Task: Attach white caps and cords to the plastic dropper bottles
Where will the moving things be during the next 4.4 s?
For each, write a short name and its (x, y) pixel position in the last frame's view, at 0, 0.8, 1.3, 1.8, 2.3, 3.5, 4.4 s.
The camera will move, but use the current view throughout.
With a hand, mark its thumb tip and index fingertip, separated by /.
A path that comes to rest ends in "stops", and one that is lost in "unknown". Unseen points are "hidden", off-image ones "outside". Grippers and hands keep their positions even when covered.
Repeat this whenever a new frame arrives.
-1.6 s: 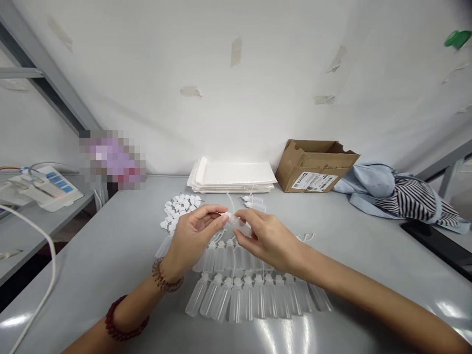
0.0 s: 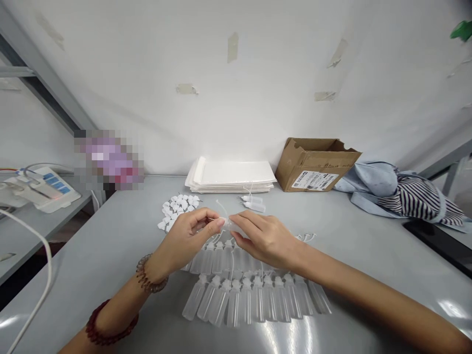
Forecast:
translucent dropper bottle with cord: (233, 227) (229, 228) (231, 225) (234, 227) (235, 226) (244, 214) (251, 211)
white needle-tip cap: (223, 222) (222, 226) (224, 223) (225, 227) (225, 225) (235, 212) (244, 211)
left hand: (225, 219)/(222, 230) (223, 222)/(217, 242) (224, 223)/(221, 237) (228, 227)/(226, 239) (227, 227)/(225, 240) (218, 212)/(219, 213) (182, 220)/(179, 225)
right hand: (236, 232)/(230, 225) (242, 231)/(235, 228) (240, 227)/(236, 227) (241, 229)/(238, 232) (241, 229)/(239, 229) (244, 219)/(247, 217) (258, 212)/(261, 207)

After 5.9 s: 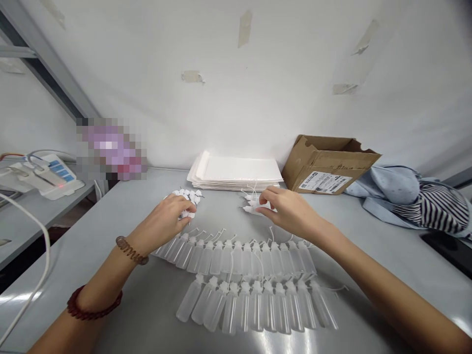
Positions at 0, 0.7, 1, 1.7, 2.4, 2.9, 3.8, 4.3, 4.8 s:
translucent dropper bottle with cord: (307, 258) (307, 258) (307, 258) (308, 259) (317, 254) (234, 222) (229, 224) (225, 228) (228, 227)
white needle-tip cap: (190, 213) (204, 210) (204, 207) (208, 207) (211, 211) (214, 210) (216, 210) (216, 211) (219, 213)
left hand: (195, 215)/(196, 216) (208, 213)/(208, 207) (210, 211)/(209, 205) (216, 211)/(210, 206) (220, 211)/(210, 212) (217, 211)/(219, 205) (217, 208)/(217, 208) (213, 211)/(212, 196) (216, 208)/(217, 207)
right hand: (260, 208)/(263, 207) (272, 199)/(277, 200) (298, 225)/(312, 234) (307, 250)/(305, 249) (310, 244)/(310, 244) (231, 227)/(225, 216) (223, 226)/(225, 207) (220, 221)/(229, 204) (222, 226)/(225, 204)

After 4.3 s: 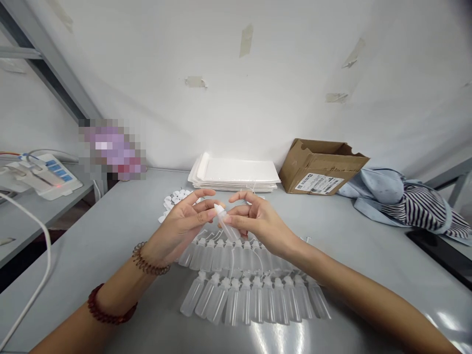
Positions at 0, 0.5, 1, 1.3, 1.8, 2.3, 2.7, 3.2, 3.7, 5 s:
translucent dropper bottle with cord: (229, 225) (230, 225) (228, 226) (227, 228) (233, 226) (231, 223) (229, 222) (229, 220) (235, 223) (255, 217)
white needle-tip cap: (219, 209) (221, 212) (221, 214) (221, 213) (219, 217) (222, 219) (223, 222) (220, 218) (226, 222) (246, 215)
left hand: (216, 209)/(215, 196) (219, 207)/(220, 206) (220, 211)/(221, 206) (219, 212)/(220, 200) (219, 218)/(222, 201) (224, 218)/(224, 223) (224, 218)/(223, 229) (223, 213)/(214, 231) (227, 223)/(227, 226) (220, 213)/(218, 219)
right hand: (224, 219)/(231, 204) (225, 224)/(227, 203) (223, 229)/(221, 207) (224, 227)/(222, 207) (227, 231)/(222, 211) (235, 225)/(234, 232) (236, 228)/(235, 235) (228, 227)/(231, 221) (232, 221)/(232, 231) (261, 223)/(267, 223)

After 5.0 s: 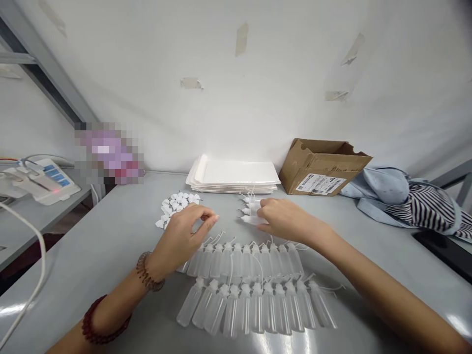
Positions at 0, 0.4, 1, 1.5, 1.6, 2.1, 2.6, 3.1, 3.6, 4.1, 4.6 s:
translucent dropper bottle with cord: (295, 260) (295, 260) (295, 260) (295, 260) (295, 260) (295, 260) (295, 260) (296, 259) (297, 251) (272, 255) (257, 275)
white needle-tip cap: hidden hidden (195, 209) (197, 214) (196, 215) (196, 216) (198, 215) (197, 217) (198, 213) (230, 223) (245, 245)
left hand: (217, 217)/(216, 223) (196, 204)/(196, 209) (194, 210)/(203, 206) (199, 215)/(202, 217) (198, 215)/(201, 220) (198, 218)/(200, 218) (199, 217)/(200, 218) (201, 218)/(199, 218) (204, 217)/(200, 215) (235, 227)/(230, 225) (247, 243)/(248, 245)
right hand: (260, 226)/(267, 226) (261, 222)/(264, 219) (266, 219)/(268, 218) (264, 218)/(269, 220) (265, 219)/(270, 221) (293, 239)/(291, 237) (296, 263)/(290, 243) (297, 275)/(288, 245) (297, 265)/(292, 236) (274, 269)/(271, 237) (259, 306)/(252, 253)

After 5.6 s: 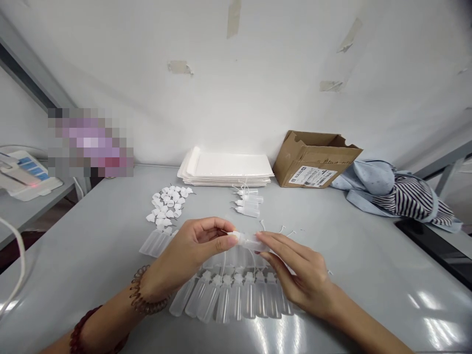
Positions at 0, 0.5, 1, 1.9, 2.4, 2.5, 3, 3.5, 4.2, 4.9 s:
translucent dropper bottle with cord: (251, 243) (252, 249) (251, 250) (254, 245) (253, 246) (253, 246) (254, 248) (253, 253) (254, 245) (252, 248)
white needle-tip cap: (234, 237) (236, 241) (238, 238) (237, 241) (240, 244) (239, 244) (238, 245) (237, 250) (240, 244) (240, 247)
left hand: (239, 237)/(237, 236) (238, 244)/(243, 242) (235, 236)/(241, 223) (239, 243)/(243, 241) (242, 239)/(239, 252) (243, 238)/(239, 252) (245, 244)/(239, 265) (241, 244)/(235, 262) (243, 246)/(241, 253) (242, 251)/(239, 254)
right hand: (269, 256)/(254, 237) (262, 251)/(247, 247) (260, 254)/(243, 246) (265, 252)/(255, 243) (269, 257)/(258, 244) (269, 255)/(260, 244) (268, 252)/(260, 245) (268, 259)/(261, 252) (265, 245)/(260, 246) (259, 252)/(249, 242)

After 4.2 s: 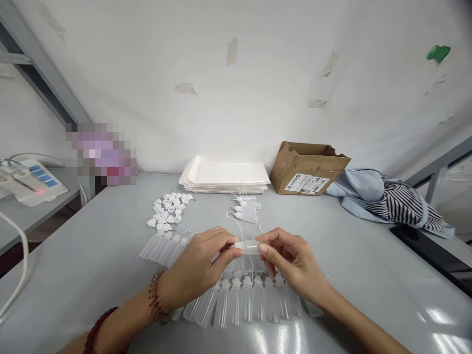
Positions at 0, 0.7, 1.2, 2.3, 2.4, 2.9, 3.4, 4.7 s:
translucent dropper bottle with cord: (251, 247) (250, 249) (278, 206) (272, 206) stops
translucent dropper bottle with cord: hidden hidden (275, 257) (275, 257) (275, 257) (274, 256) (275, 256) (265, 269)
white needle-tip cap: (238, 246) (238, 249) (268, 203) (264, 205) stops
white needle-tip cap: hidden hidden hidden hidden hidden (178, 208) (178, 206) (242, 259)
left hand: (241, 248)/(240, 256) (240, 254)/(237, 257) (203, 208)/(204, 214) (184, 210)/(181, 211) (184, 210)/(181, 211) (185, 207)/(180, 209) (185, 206)/(181, 206) (243, 269)/(247, 262)
right hand: (262, 246)/(257, 249) (256, 254)/(246, 244) (279, 207)/(275, 205) (278, 224)/(274, 227) (275, 238)/(272, 238) (272, 274)/(268, 246) (275, 272)/(267, 245) (287, 274)/(252, 256)

